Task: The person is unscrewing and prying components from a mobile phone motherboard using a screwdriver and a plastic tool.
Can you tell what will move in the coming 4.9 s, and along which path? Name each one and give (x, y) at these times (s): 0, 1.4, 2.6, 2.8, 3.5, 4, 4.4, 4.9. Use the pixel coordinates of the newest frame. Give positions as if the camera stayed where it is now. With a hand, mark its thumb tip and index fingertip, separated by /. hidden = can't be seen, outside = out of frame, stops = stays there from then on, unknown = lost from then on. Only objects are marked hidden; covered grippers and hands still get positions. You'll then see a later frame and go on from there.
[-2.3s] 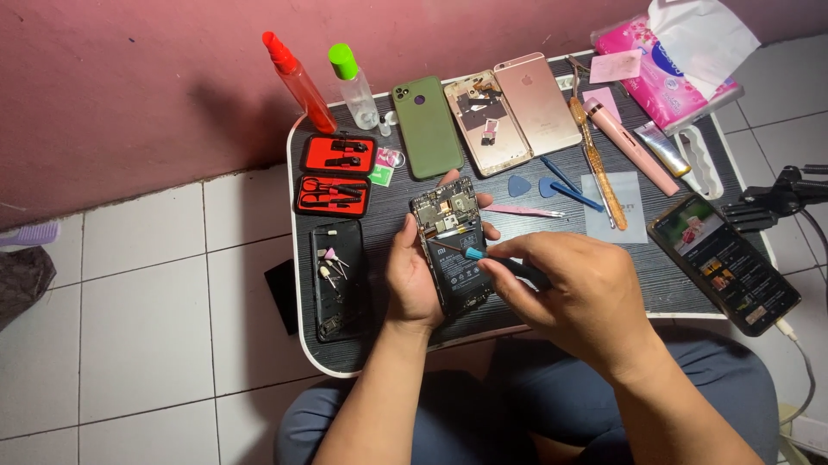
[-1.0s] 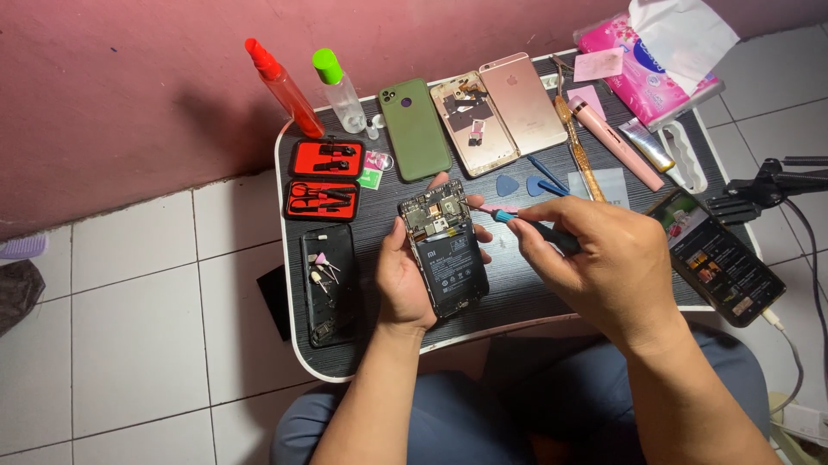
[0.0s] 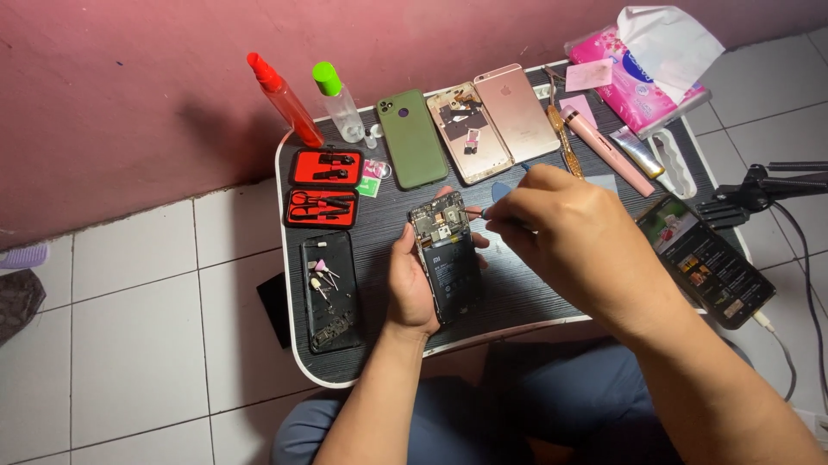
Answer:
opened smartphone with exposed battery and motherboard: (446, 257) (450, 260) (447, 257) (445, 256) (444, 252) (443, 254) (336, 235) (289, 246)
blue and black precision screwdriver: (511, 220) (512, 215) (513, 214) (539, 195) (539, 173) (549, 170) (515, 241) (484, 251)
left hand: (411, 226)/(448, 188) (412, 227)/(453, 188) (410, 224)/(449, 186) (405, 222)/(439, 185) (396, 218)/(433, 183) (396, 218)/(433, 183) (263, 219)/(299, 167) (227, 241)/(245, 180)
right hand: (500, 232)/(497, 222) (504, 231)/(504, 195) (508, 227)/(510, 211) (531, 199)/(537, 187) (528, 182)/(523, 160) (544, 178)/(536, 152) (485, 246)/(480, 231) (448, 251)/(436, 231)

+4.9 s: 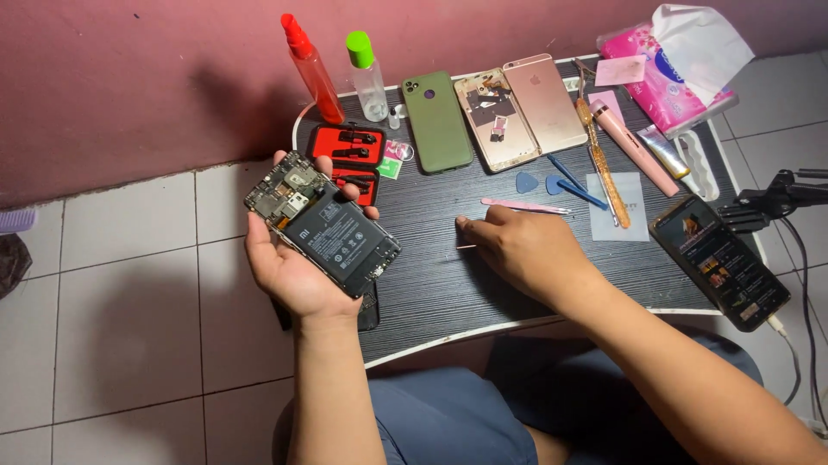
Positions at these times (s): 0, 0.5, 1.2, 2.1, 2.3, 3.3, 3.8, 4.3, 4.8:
opened smartphone with exposed battery and motherboard: (322, 223) (448, 241) (469, 251) (474, 254) (477, 258) stops
blue and black precision screwdriver: (511, 245) (575, 147) (579, 231) (570, 235) (571, 232) (571, 219) stops
left hand: (261, 212)/(284, 152) (400, 207)/(439, 160) (422, 215)/(472, 175) (435, 214)/(481, 180) (447, 219)/(489, 187) (441, 212)/(487, 186) stops
right hand: (475, 243)/(464, 222) (540, 146)/(540, 142) (577, 247)/(577, 218) (569, 244)/(572, 226) (568, 245)/(568, 221) (550, 214)/(558, 208) (538, 214)/(567, 176) (544, 219)/(557, 173) (549, 224)/(552, 179)

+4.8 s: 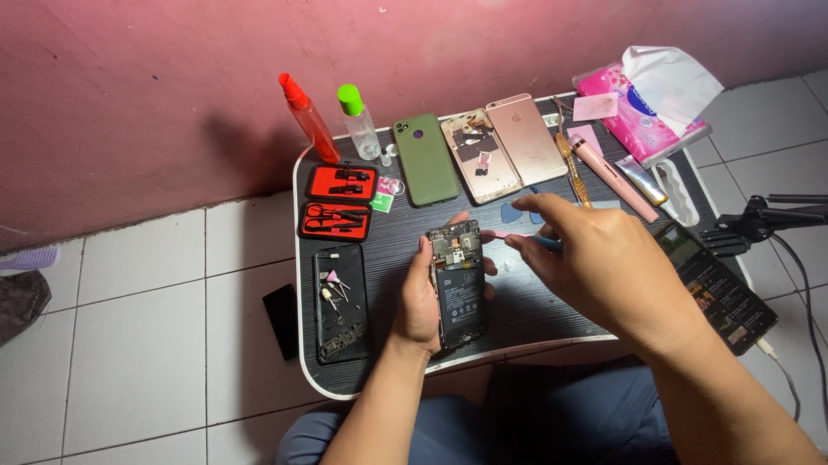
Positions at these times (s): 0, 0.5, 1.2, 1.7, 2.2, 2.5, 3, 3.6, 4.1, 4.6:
blue and black precision screwdriver: (537, 240) (533, 241) (534, 242) (530, 240) (529, 237) (527, 234) (539, 227) (557, 177) (556, 170) (547, 170)
left hand: (423, 238)/(467, 212) (425, 239)/(467, 211) (423, 236)/(465, 209) (425, 236)/(467, 209) (425, 234)/(466, 209) (423, 232)/(465, 208) (418, 232)/(460, 206) (407, 225)/(450, 201) (410, 225)/(455, 203) (412, 227)/(456, 205)
right hand: (520, 247)/(520, 205) (522, 253)/(520, 211) (538, 258)/(522, 219) (522, 263)/(514, 221) (524, 252)/(516, 220) (529, 254)/(520, 223) (534, 239)/(532, 219) (544, 175)/(545, 165) (534, 166)/(544, 159) (525, 163)/(534, 165)

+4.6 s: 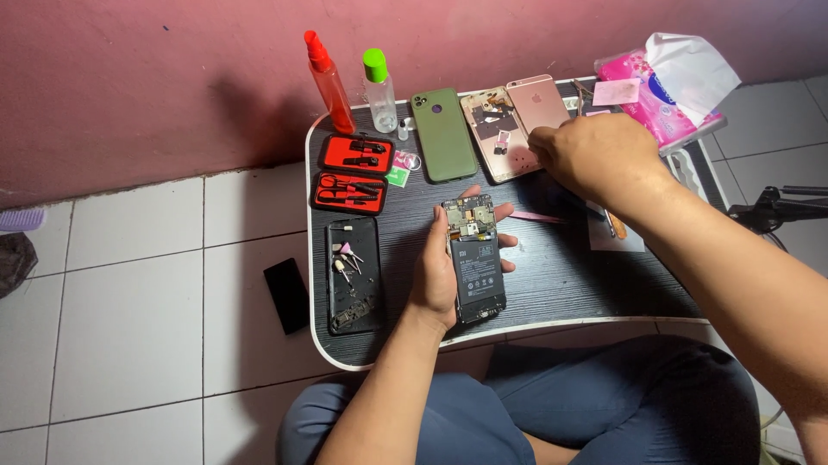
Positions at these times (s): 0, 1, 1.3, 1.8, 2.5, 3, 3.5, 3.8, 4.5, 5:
opened smartphone with exposed battery and motherboard: (474, 258) (481, 262) (484, 263) (482, 262) (483, 261) (484, 263) (484, 261) (484, 259) (488, 262) (488, 268)
blue and black precision screwdriver: (567, 159) (580, 239) (584, 242) (572, 243) (571, 238) (571, 238) (571, 237) (575, 231) (569, 210) (573, 213)
left hand: (434, 206)/(476, 188) (443, 219)/(489, 191) (444, 218)/(490, 190) (443, 217)/(489, 190) (446, 217)/(493, 191) (449, 218)/(495, 193) (448, 216)/(495, 191) (457, 216)/(501, 192) stops
right hand: (546, 151)/(554, 153) (579, 267)/(575, 224) (581, 262)/(581, 228) (573, 258)/(571, 231) (572, 253)/(571, 227) (575, 252)/(574, 226) (571, 250)/(571, 224) (577, 244)/(574, 219) (535, 224)/(551, 175) (559, 229)/(553, 178)

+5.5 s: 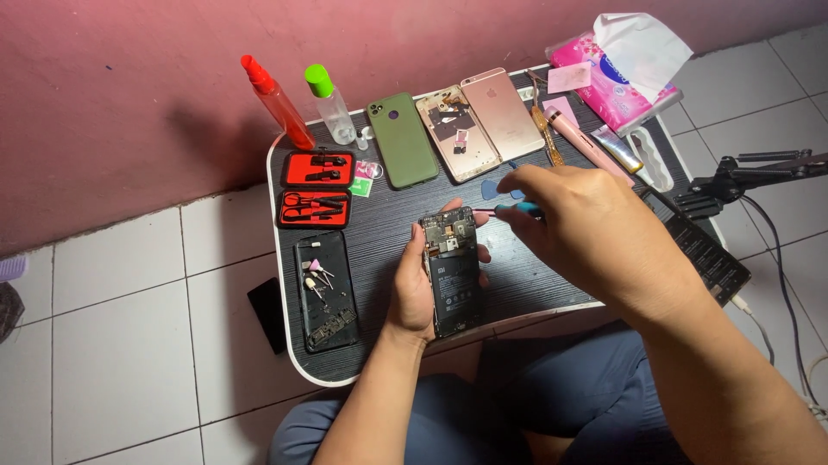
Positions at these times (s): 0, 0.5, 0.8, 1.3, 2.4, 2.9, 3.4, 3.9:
opened smartphone with exposed battery and motherboard: (453, 271) (452, 272) (450, 272) (448, 270) (422, 256) stops
blue and black precision screwdriver: (523, 209) (523, 212) (524, 214) (538, 215) (531, 148) (520, 152) (520, 167) (510, 197)
left hand: (415, 224)/(459, 197) (415, 226)/(459, 200) (414, 226)/(459, 200) (406, 225)/(450, 196) (368, 218)/(409, 184) (370, 218)/(412, 185) (376, 217)/(419, 183) (369, 229)/(414, 194)
right hand: (508, 222)/(508, 187) (513, 217)/(522, 208) (515, 222)/(527, 208) (542, 208)/(532, 218) (512, 147)/(511, 144) (502, 154)/(513, 155) (519, 171)/(499, 137) (516, 214)/(513, 190)

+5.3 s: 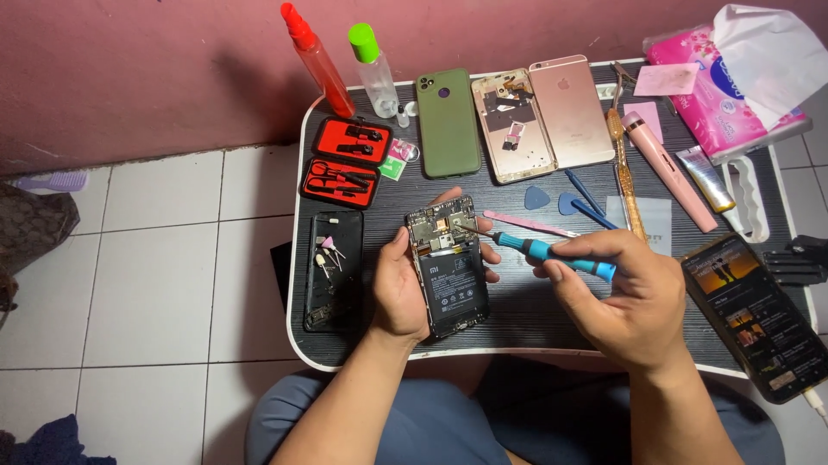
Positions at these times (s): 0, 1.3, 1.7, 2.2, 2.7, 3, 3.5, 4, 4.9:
opened smartphone with exposed battery and motherboard: (448, 266) (461, 275) (464, 277) (467, 279) (470, 282) stops
left hand: (407, 230)/(457, 188) (423, 234)/(469, 194) (426, 237)/(472, 197) (437, 237)/(478, 198) stops
right hand: (550, 273)/(560, 250) (531, 273)/(544, 256) (528, 276)/(541, 258) (533, 277)/(541, 264) (537, 273)/(541, 211) (543, 253)/(588, 185) (559, 265)/(600, 193) (564, 268)/(595, 201) (555, 273)/(588, 212)

